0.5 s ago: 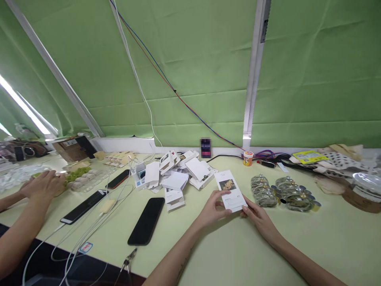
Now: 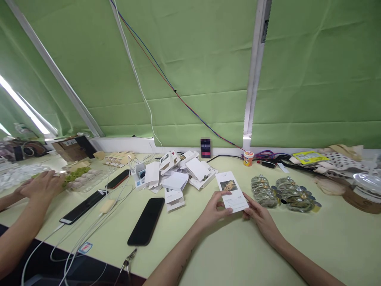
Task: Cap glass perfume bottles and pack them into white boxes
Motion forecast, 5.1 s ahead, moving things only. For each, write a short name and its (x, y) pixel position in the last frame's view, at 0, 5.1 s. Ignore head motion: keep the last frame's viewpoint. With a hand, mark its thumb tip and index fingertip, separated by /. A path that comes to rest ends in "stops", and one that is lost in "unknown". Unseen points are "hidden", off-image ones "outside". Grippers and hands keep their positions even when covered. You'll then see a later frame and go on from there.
white printed perfume box: (232, 192) (241, 205)
left hand: (235, 213)/(232, 195) (230, 196)/(230, 188)

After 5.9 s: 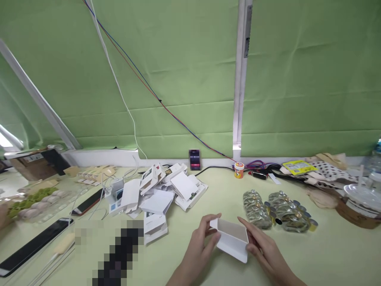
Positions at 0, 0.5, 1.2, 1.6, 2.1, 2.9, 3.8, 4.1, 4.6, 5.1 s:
white printed perfume box: (231, 238) (232, 239) (235, 242) (233, 241) (234, 244) (236, 250) stops
plain white cardboard insert: (185, 185) (185, 185) (185, 185) (185, 185) (185, 185) (179, 187) (226, 185) (234, 188) (242, 196) (248, 221)
left hand: (218, 232)/(219, 217) (221, 236)/(220, 217) (226, 236)/(218, 212) (224, 237)/(218, 214) (214, 237)/(210, 209) (167, 193)/(169, 186) (208, 184)/(209, 180) (221, 184)/(223, 175) (227, 205)/(214, 161) (240, 233)/(244, 181)
right hand: (246, 240)/(237, 220) (247, 240)/(240, 228) (244, 240)/(242, 218) (244, 240)/(244, 217) (251, 238)/(249, 214) (261, 240)/(251, 223) (235, 186)/(234, 175) (239, 186)/(233, 183) (246, 180)/(238, 188) (249, 187)/(240, 197)

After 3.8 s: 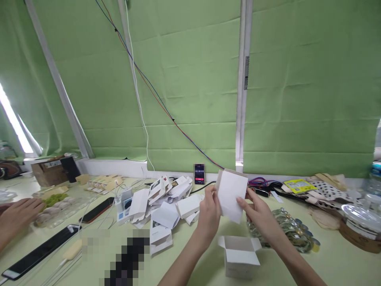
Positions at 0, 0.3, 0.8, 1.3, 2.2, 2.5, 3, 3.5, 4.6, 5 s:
white printed perfume box: (240, 257) (240, 257) (240, 257) (240, 257) (240, 257) (240, 257) (240, 257) (240, 257) (243, 264) (247, 263)
plain white cardboard insert: (231, 195) (238, 197) (246, 205) (251, 227) (243, 204) (235, 206) (240, 202) (249, 207) (247, 231) (248, 233)
left hand: (215, 193)/(217, 190) (228, 192)/(229, 185) (233, 209)/(221, 172) (244, 238)/(247, 190) (246, 222)/(240, 186) (240, 229)/(244, 191) (249, 222)/(238, 195) (240, 214)/(243, 209) (221, 247)/(230, 236) (232, 242)/(232, 236)
right hand: (239, 195)/(238, 187) (243, 196)/(237, 193) (249, 189)/(242, 198) (251, 196)/(244, 205) (249, 200)/(248, 217) (260, 205)/(248, 205) (254, 208)/(241, 194) (246, 215)/(235, 207) (251, 221)/(248, 226) (253, 225)/(250, 230)

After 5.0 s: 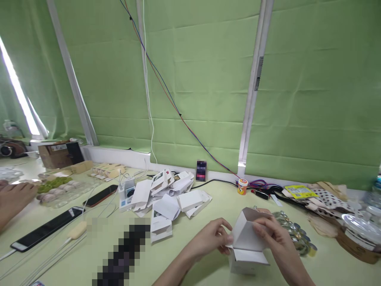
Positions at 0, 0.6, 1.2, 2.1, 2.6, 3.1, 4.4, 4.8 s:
white printed perfume box: (245, 259) (248, 259) (243, 254) (241, 255) (239, 256) (239, 252) (232, 236) (232, 236)
plain white cardboard insert: (249, 231) (250, 233) (244, 241) (239, 243) (238, 245) (239, 241) (232, 227) (232, 227)
round glass perfume bottle: (299, 248) (299, 248) (299, 248) (299, 248) (299, 248) (299, 248) (291, 273) (279, 268)
left hand: (232, 238)/(232, 233) (239, 239)/(241, 241) (233, 230)/(234, 231) (240, 250)/(240, 230) (236, 241)/(238, 242) (234, 247)/(234, 235) outside (276, 282)/(278, 264)
right hand: (254, 223)/(250, 228) (256, 226)/(254, 234) (243, 248)/(240, 252) (250, 246)/(241, 235) (248, 253)/(240, 243) (260, 251)/(251, 233) (302, 260)/(293, 265) (296, 241)/(292, 238)

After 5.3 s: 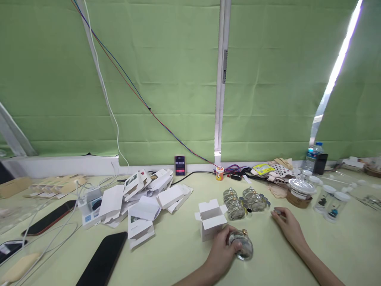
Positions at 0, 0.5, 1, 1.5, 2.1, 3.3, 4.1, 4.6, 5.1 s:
round glass perfume bottle: (241, 245) (242, 249) (241, 245) (240, 247) (242, 248) (243, 254) (244, 258) (243, 253) (245, 257)
gold bottle cap: (278, 212) (279, 217) (280, 222) (281, 227) stops
small gold spray nozzle: hidden hidden (267, 230) (264, 228) (253, 225) (249, 236) (252, 243) (249, 237) (253, 241)
right hand: (272, 211)/(273, 212) (264, 226)/(261, 229) (276, 222)/(272, 219) (260, 227)/(263, 230) (254, 223)/(250, 225) (249, 233)/(246, 231) (249, 236)/(252, 248) (255, 238)/(244, 235) (253, 239)/(250, 247)

